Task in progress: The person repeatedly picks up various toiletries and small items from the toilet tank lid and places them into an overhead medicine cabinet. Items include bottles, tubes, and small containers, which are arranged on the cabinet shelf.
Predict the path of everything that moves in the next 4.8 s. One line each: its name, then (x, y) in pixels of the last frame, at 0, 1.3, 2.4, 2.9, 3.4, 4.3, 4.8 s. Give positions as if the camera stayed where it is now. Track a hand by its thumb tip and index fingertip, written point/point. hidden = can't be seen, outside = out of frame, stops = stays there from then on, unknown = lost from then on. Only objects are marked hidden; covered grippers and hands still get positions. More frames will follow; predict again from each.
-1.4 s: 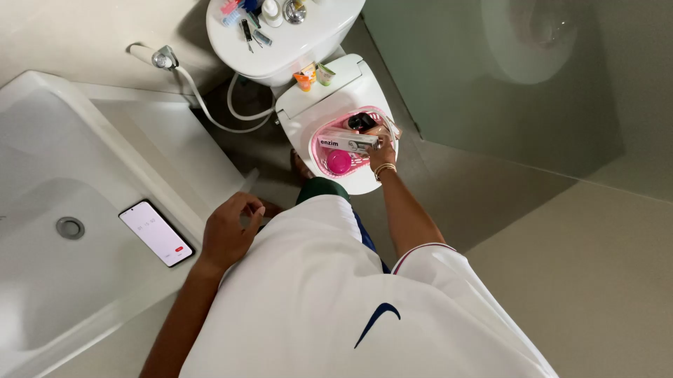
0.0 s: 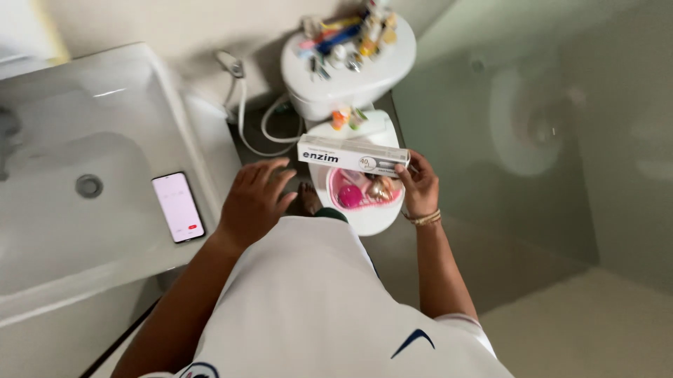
white Enzim toothpaste box: (353, 156) outside outside outside outside stops
left hand: (294, 192)/(292, 173) outside outside outside (78, 156)/(83, 144) (193, 192)/(208, 184) (220, 191)/(227, 206)
right hand: (395, 167)/(403, 152) (140, 218)/(127, 199) (112, 213)/(107, 203) (113, 209)/(107, 198) (141, 199)/(140, 182) (259, 181)/(251, 196) (304, 197)/(306, 189)

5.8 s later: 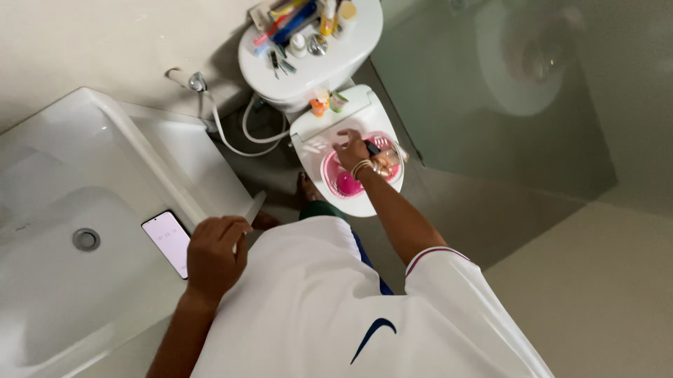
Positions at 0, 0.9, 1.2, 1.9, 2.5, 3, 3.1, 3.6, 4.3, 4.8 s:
green and white Poise tube: (336, 102) (336, 100) (336, 101) (342, 127) (211, 191) (35, 296) (6, 306) outside outside outside
left hand: (240, 230)/(248, 231) (239, 241)/(249, 239) (240, 241)/(250, 239) (239, 238)/(246, 238) (185, 243)/(180, 223) (75, 282)/(50, 264) (55, 285)/(29, 268) outside outside outside
right hand: (333, 144)/(337, 135) (337, 118)/(343, 102) (338, 118)/(343, 104) (349, 129)/(349, 125) (227, 188)/(221, 191) outside outside outside (3, 327)/outside (20, 320)/(3, 305)

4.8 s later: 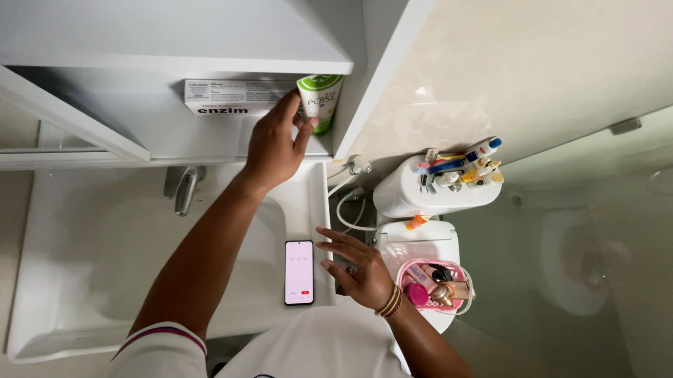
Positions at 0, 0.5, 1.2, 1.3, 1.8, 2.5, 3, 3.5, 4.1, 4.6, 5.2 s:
orange sunscreen tube: (416, 222) (416, 222) (416, 222) (416, 222) (410, 226) (410, 236) (384, 224) (323, 224) (271, 110) (279, 107) (277, 124)
left hand: (313, 120)/(308, 98) (295, 134)/(285, 103) (379, 261)/(370, 264) (386, 259)/(378, 264) (400, 253)/(394, 259) (393, 256)/(388, 258) (381, 240)/(378, 216) (316, 230)/(319, 212) (272, 128)/(268, 126) (276, 127)/(270, 104) (329, 227)/(332, 220)
right hand: (325, 262)/(318, 247) (332, 270)/(325, 253) (405, 241)/(405, 234) (413, 240)/(414, 235) (411, 234)/(418, 222) (419, 237)/(418, 233) (418, 244)/(412, 232) (347, 279)/(339, 250) (322, 300)/(312, 276) (323, 287)/(312, 266) (352, 263)/(349, 239)

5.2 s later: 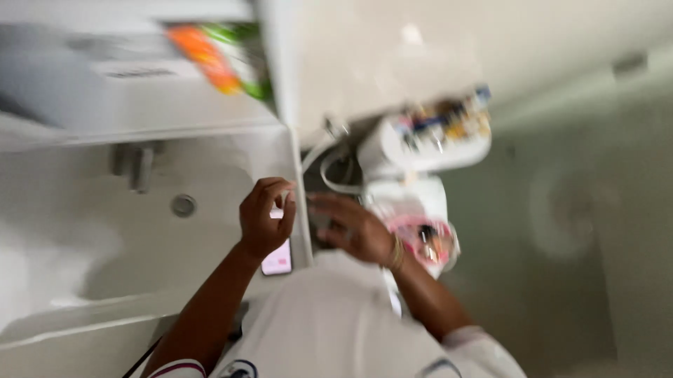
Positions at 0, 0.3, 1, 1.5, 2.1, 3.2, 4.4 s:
small white and yellow tube: (409, 178) (409, 178) (409, 178) (411, 182) (404, 185) (359, 201) (161, 72)
left hand: (290, 194)/(292, 187) (332, 220)/(337, 214) (369, 223)/(370, 215) (373, 216)/(373, 210) (371, 217)/(370, 213) (350, 218)/(345, 193) (174, 88)/(162, 80)
right hand: (315, 233)/(310, 207) (356, 217)/(355, 204) (397, 209)/(405, 204) (398, 189)/(402, 188) (391, 195)/(396, 185) (358, 211)/(363, 211) (295, 249)/(290, 239)

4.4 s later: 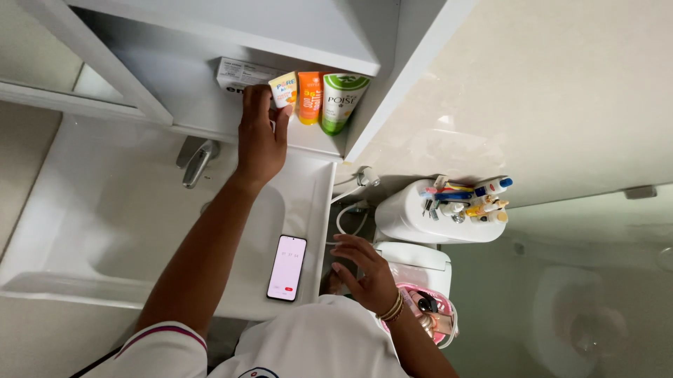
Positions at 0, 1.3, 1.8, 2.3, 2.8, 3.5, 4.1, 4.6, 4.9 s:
left hand: (286, 106)/(279, 98) (417, 289)/(417, 282) unknown
right hand: (335, 264)/(332, 254) (357, 267)/(356, 254) (375, 272)/(374, 261) (392, 256)/(391, 246) (427, 228)/(430, 227) (434, 219)/(442, 219) (444, 212)/(458, 212) (444, 210)/(456, 207) (449, 211)/(462, 208)

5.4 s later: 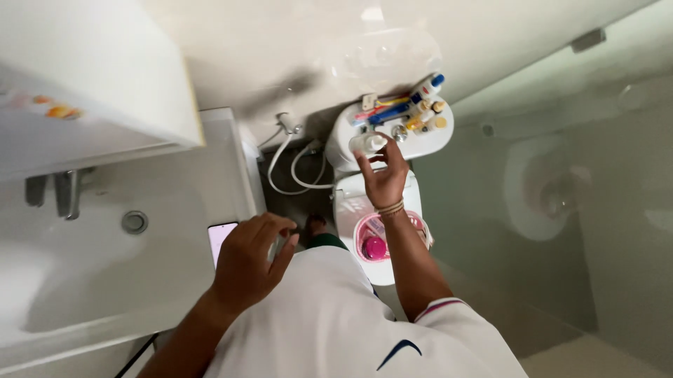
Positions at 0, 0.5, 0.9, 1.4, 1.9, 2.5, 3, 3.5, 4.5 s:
small clear bottle with white cap: (368, 143) (206, 234) (17, 227) outside outside (25, 109) hidden hidden hidden
frosted bottle with cream cap: (436, 124) (436, 124) (436, 124) (436, 124) (436, 124) (436, 124) (436, 124) (436, 121) (371, 172)
left hand: (295, 236)/(292, 229) (228, 243)/(212, 211) (66, 210)/(34, 184) (8, 123)/outside (29, 125)/outside (240, 226)/(233, 221) (321, 238)/(319, 228) (334, 229)/(332, 219) (329, 230)/(327, 213)
right hand: (357, 150)/(372, 134) (228, 235)/(228, 200) (153, 252)/(138, 217) (175, 259)/(162, 234) (172, 253)/(163, 231) (243, 227)/(245, 205) (388, 165)/(396, 154) (428, 128)/(445, 114) (370, 179)/(383, 163)

